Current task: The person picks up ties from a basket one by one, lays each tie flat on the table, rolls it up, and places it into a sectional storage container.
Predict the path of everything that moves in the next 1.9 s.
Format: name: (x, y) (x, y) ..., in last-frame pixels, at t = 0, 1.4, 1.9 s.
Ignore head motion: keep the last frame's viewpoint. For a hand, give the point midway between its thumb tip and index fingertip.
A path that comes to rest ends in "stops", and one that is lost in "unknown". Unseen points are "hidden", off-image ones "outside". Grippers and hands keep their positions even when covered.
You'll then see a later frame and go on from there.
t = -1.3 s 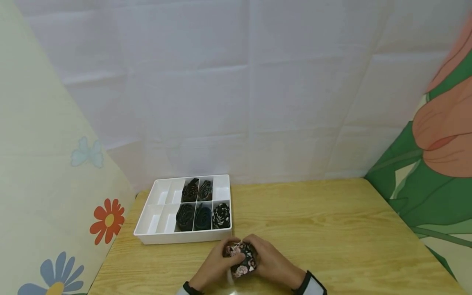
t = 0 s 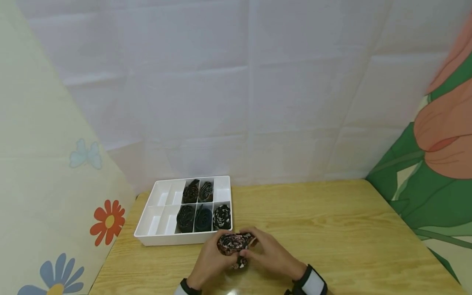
black floral patterned rolled tie: (236, 243) (218, 184) (220, 179)
left hand: (245, 245) (227, 184) (228, 179)
right hand: (250, 241) (240, 223) (240, 223)

